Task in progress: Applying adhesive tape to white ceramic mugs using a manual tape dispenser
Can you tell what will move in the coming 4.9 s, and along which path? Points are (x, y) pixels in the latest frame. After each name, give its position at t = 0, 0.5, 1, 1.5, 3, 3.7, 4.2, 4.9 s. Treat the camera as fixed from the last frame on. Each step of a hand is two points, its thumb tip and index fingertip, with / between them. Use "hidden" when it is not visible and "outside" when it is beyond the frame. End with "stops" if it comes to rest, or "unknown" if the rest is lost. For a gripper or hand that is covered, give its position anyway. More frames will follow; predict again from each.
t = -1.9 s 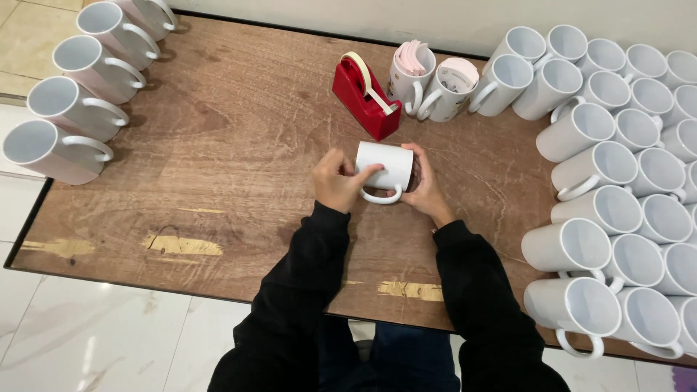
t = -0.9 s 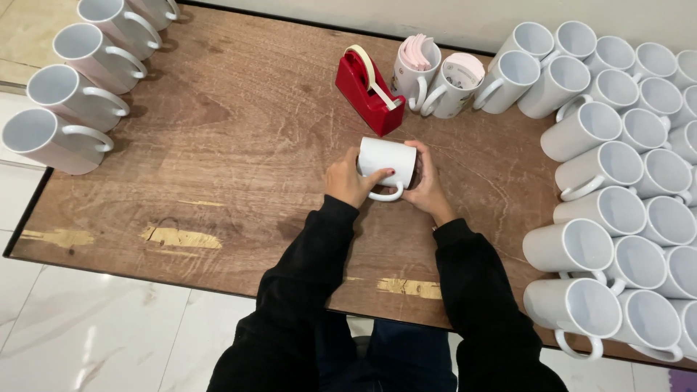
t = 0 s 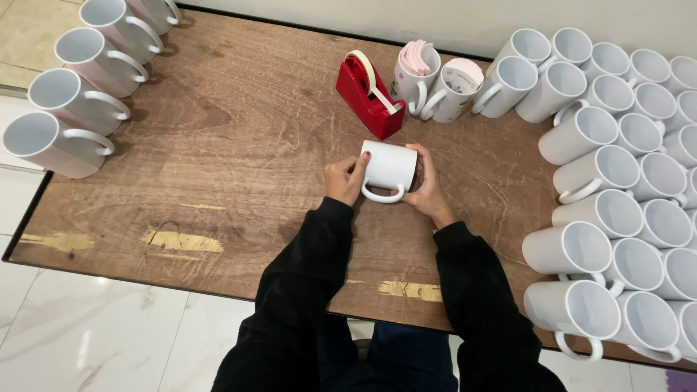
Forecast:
left hand: (368, 154)/(363, 174) (388, 163)/(386, 165) (389, 163)/(386, 166) (391, 163)/(388, 167) (396, 175)/(388, 143) (400, 180)/(385, 146) stops
right hand: (387, 196)/(411, 145) (386, 191)/(412, 141) (468, 103)/(471, 92) (477, 77)/(480, 79) (396, 182)/(411, 148) (401, 184)/(409, 150) (400, 189)/(407, 149) (423, 152)/(416, 125)

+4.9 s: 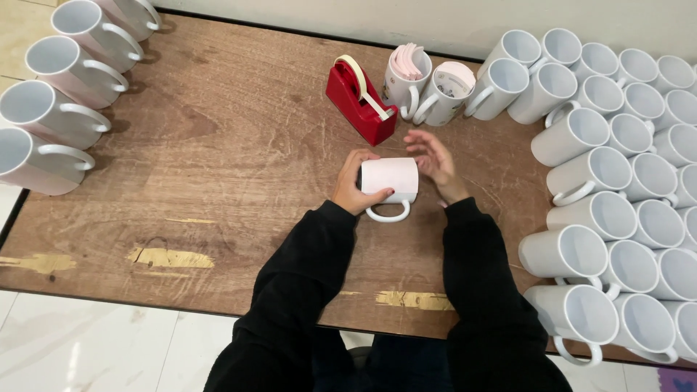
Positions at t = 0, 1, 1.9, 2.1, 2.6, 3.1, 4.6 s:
right hand: (418, 161)/(410, 131) (390, 126)/(388, 124) (389, 165)/(395, 151) (388, 167)/(395, 153) (400, 151)/(403, 151) (393, 162)/(388, 166) (390, 123)/(391, 124)

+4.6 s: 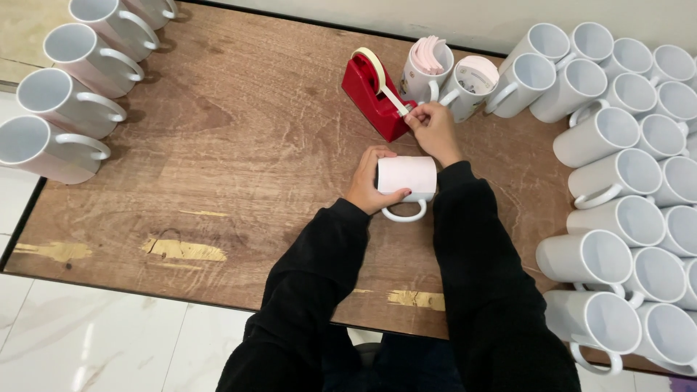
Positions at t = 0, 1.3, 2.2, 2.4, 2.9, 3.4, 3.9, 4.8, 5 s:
small piece of tape: (405, 111) (412, 187) hidden hidden hidden hidden hidden hidden hidden
left hand: (410, 192)/(393, 157) (409, 186)/(391, 154) (407, 184)/(391, 154) (408, 188)/(391, 156) (409, 195)/(392, 159) (404, 182)/(392, 145) (387, 168)/(378, 148) (379, 164)/(380, 157) (377, 163)/(381, 157)
right hand: (407, 118)/(408, 119) (414, 183)/(426, 177) (409, 187)/(427, 158) (409, 200)/(421, 156) (409, 174)/(434, 155) (414, 210)/(428, 157) (446, 152)/(430, 170) (442, 62)/(444, 68) (443, 59)/(445, 60)

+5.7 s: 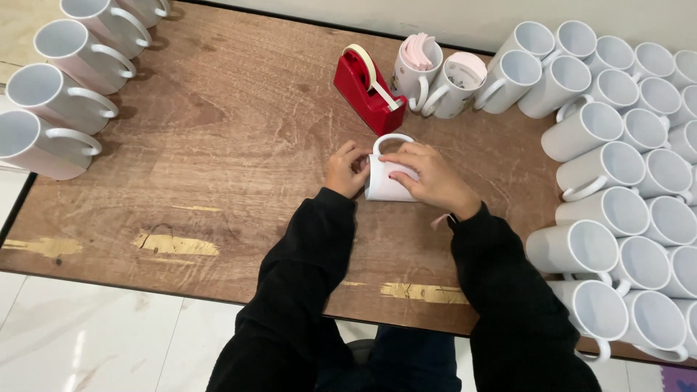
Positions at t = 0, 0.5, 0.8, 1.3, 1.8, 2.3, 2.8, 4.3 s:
left hand: (373, 162)/(373, 153) (396, 195)/(385, 150) (395, 198)/(385, 154) (395, 196)/(394, 156) (392, 196)/(392, 157) stops
right hand: (390, 172)/(380, 157) (381, 170)/(384, 160) (417, 159)/(415, 147) (422, 170)/(419, 155) (428, 172)/(422, 156) (426, 173)/(421, 155) (429, 172)/(422, 141) (417, 114)/(418, 110)

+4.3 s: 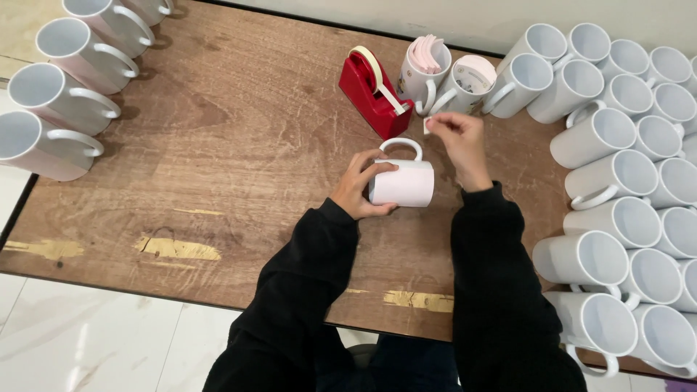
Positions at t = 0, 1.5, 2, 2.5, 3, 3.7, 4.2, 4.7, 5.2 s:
small piece of tape: hidden hidden hidden hidden hidden hidden hidden (434, 181) (402, 193)
left hand: (396, 207)/(396, 166) (397, 206)/(395, 166) (395, 196)/(372, 146) (396, 189)/(391, 188) (393, 191)/(386, 189) (392, 193)/(385, 191) (395, 190)/(388, 190) stops
right hand: (425, 118)/(426, 114) (403, 183)/(402, 164) (417, 194)/(416, 156) (415, 191)/(415, 153) (397, 108)/(397, 102) (402, 119)/(401, 118) (412, 117)/(413, 119) (435, 183)/(436, 174) (405, 189)/(425, 188)

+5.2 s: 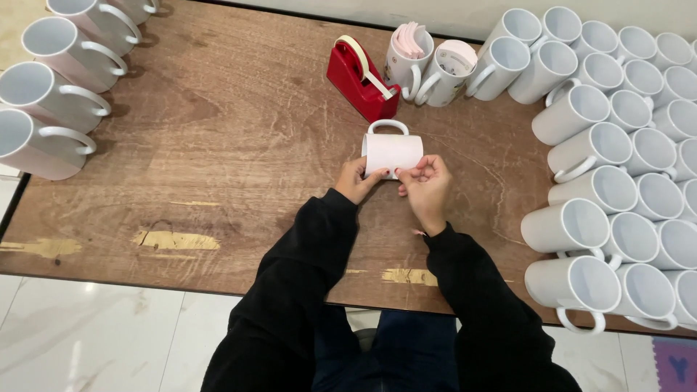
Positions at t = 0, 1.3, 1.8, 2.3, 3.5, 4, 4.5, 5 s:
white ceramic mug: (392, 155) (387, 162) (287, 176) (186, 41) outside stops
white ceramic mug: (501, 68) (501, 68) (501, 68) (501, 68) (501, 68) (501, 68) (504, 60) (445, 138)
pale pink paper sheet: (393, 152) (388, 163) (289, 193) (187, 58) (177, 8) stops
left hand: (386, 170)/(382, 168) (379, 174)/(375, 174) (268, 197)/(262, 186) (184, 74)/(153, 48) (260, 45)/(233, 14) (496, 95)/(505, 83) (508, 79)/(509, 76) (433, 141)/(431, 122)
right hand: (398, 169)/(417, 167) (416, 165)/(426, 118) (290, 143)/(298, 155) (195, 31)/(209, 47) (239, 10)/(238, 6) (517, 106)/(524, 97) (527, 147)/(533, 137) (463, 154)/(482, 117)

